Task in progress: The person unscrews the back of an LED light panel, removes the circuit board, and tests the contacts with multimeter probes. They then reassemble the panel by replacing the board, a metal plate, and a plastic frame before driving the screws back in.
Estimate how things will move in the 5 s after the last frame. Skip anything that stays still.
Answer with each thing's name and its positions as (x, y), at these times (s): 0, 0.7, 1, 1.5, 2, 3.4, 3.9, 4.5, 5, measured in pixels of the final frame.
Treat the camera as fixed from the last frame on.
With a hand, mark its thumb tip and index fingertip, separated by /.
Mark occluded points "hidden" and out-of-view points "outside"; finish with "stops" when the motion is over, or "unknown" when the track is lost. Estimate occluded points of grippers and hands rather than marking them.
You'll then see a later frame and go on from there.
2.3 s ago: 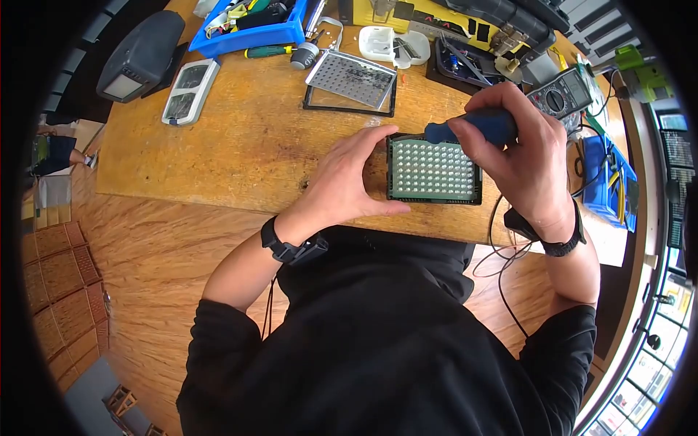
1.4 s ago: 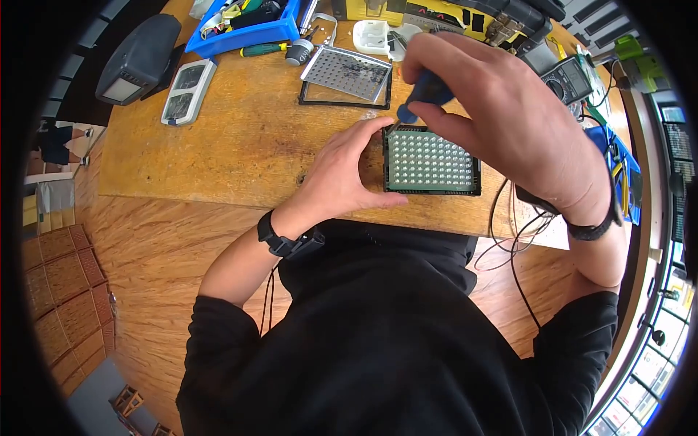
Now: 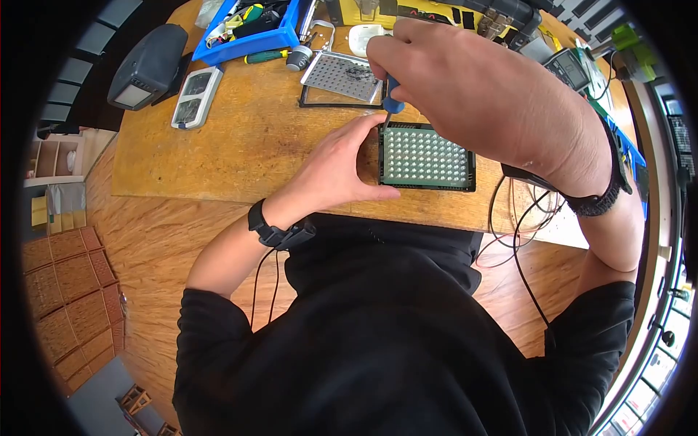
blue-handled screwdriver: (394, 99) (402, 98) (392, 111) (389, 112) (386, 113) (391, 103) (388, 111) (388, 112) (387, 103)
right hand: (403, 83)/(392, 68) (399, 85)/(410, 62) (388, 97)/(378, 67) (398, 99)/(378, 72) (383, 96)/(373, 51) (390, 80)/(372, 60) (414, 92)/(413, 81) (409, 117)/(402, 87) (410, 85)/(398, 71)

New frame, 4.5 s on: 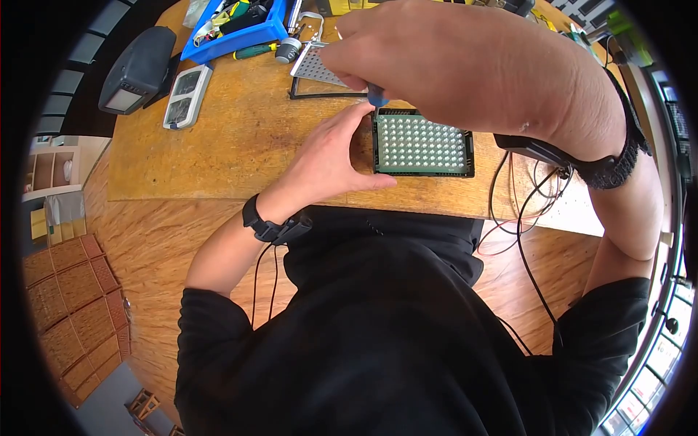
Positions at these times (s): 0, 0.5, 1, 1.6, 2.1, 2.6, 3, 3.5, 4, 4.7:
blue-handled screwdriver: (377, 96) (376, 87) (377, 93) (385, 93) (391, 90) (385, 93) (388, 90) (397, 87) (402, 136) (392, 139)
black plastic light panel housing: (422, 144) (423, 143) (422, 144) (423, 144) (423, 144) (423, 144) (423, 144) (422, 144) (419, 155) (413, 170)
right hand: (400, 100)/(391, 69) (399, 67)/(387, 54) (386, 102)/(373, 73) (409, 80)/(380, 72) (404, 72)/(401, 62) (395, 84)/(356, 65) (406, 83)/(382, 62) (399, 83)/(377, 46) (399, 125)/(383, 100) (390, 137)/(369, 111)

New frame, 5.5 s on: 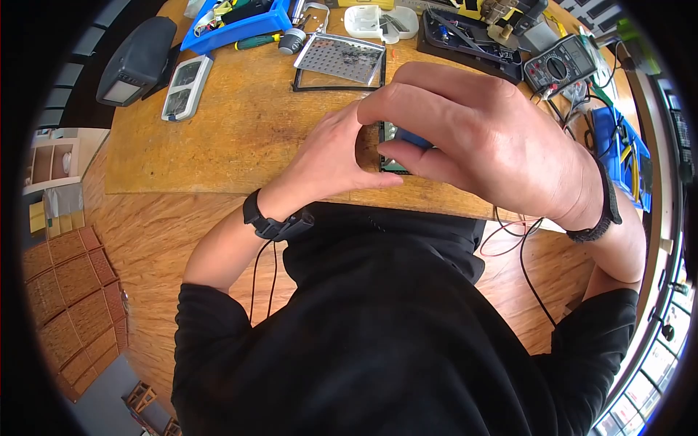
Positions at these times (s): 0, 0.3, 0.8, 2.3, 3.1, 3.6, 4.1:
blue-handled screwdriver: (404, 136) (402, 138) (401, 137) (504, 50) (489, 125) stops
black plastic light panel housing: (384, 161) hidden hidden (431, 142) (440, 143) (436, 145) (429, 150)
right hand: (400, 152)/(371, 120) (397, 153)/(367, 121) (396, 152)/(366, 120) (529, 45)/(532, 32) (501, 148)/(510, 119) (457, 186)/(467, 117) (445, 192)/(468, 128)

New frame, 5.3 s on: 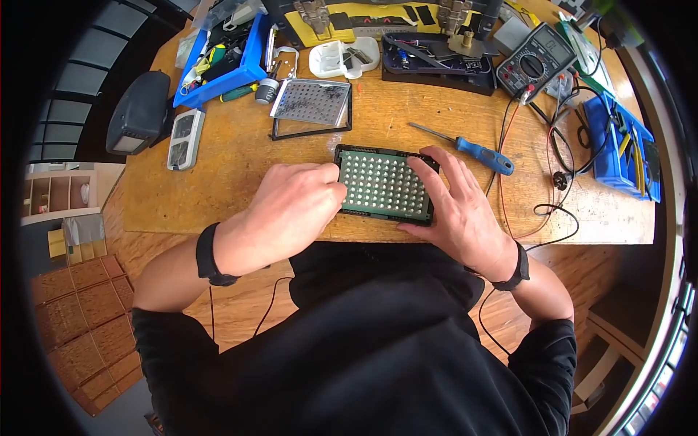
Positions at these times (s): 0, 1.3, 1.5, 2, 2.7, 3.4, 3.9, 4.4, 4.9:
left hand: (334, 206)/(326, 204) (338, 224)/(338, 210) (331, 211)/(331, 186) (372, 106)/(383, 108) (372, 154)/(373, 146) stops
right hand: (412, 224)/(413, 160) (359, 54)/(359, 51) (358, 51)/(358, 46) (381, 34)/(384, 23) (409, 229)/(383, 202) (388, 218)/(378, 199) (358, 213)/(351, 200) stops

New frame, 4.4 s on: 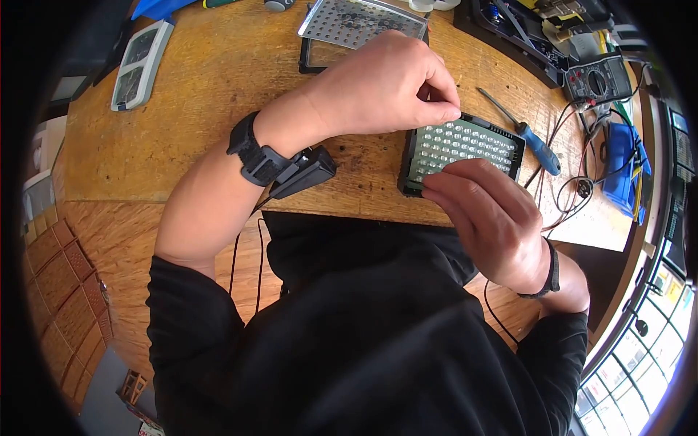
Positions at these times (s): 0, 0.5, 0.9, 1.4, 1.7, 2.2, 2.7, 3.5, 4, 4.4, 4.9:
right hand: (435, 202)/(437, 179) (435, 205)/(436, 180) (437, 205)/(434, 183) (444, 221)/(421, 186) (421, 206)/(415, 177) (430, 204)/(438, 206) (429, 186)/(435, 189) (428, 208)/(412, 188) (423, 209)/(422, 202) (437, 219)/(426, 204) (557, 180)/(544, 163)

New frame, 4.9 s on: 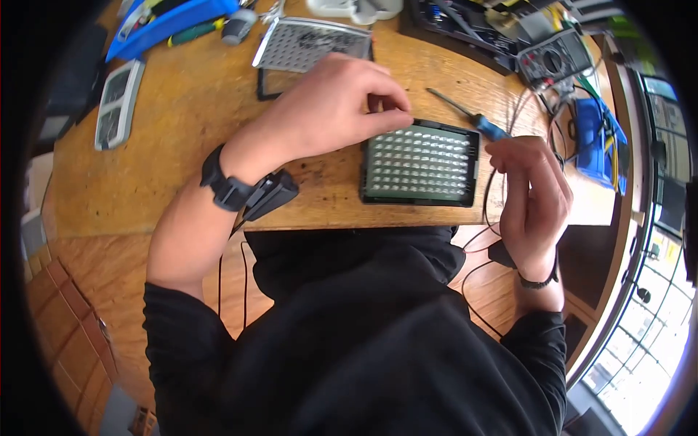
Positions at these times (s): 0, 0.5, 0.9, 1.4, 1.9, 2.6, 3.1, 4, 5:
green LED circuit board: (419, 162) (427, 167) (417, 164) (418, 164) (415, 162) (418, 162) (414, 152) (294, 139) (310, 151)
black plastic light panel housing: (420, 163) (425, 168) (414, 164) (414, 164) (412, 162) (413, 164) (413, 165) (432, 147) (439, 140)
left hand: (403, 121)/(402, 108) (449, 155)/(463, 145) (430, 147)/(435, 139) (437, 139)/(440, 131) (433, 135)/(433, 130) (438, 132)/(440, 128) (434, 123)/(438, 118) (293, 105)/(299, 97) (301, 100)/(315, 49)
right hand: (511, 161)/(492, 147) (457, 211)/(508, 147) (440, 212)/(495, 132) (442, 209)/(494, 134) (441, 209)/(488, 132) unknown

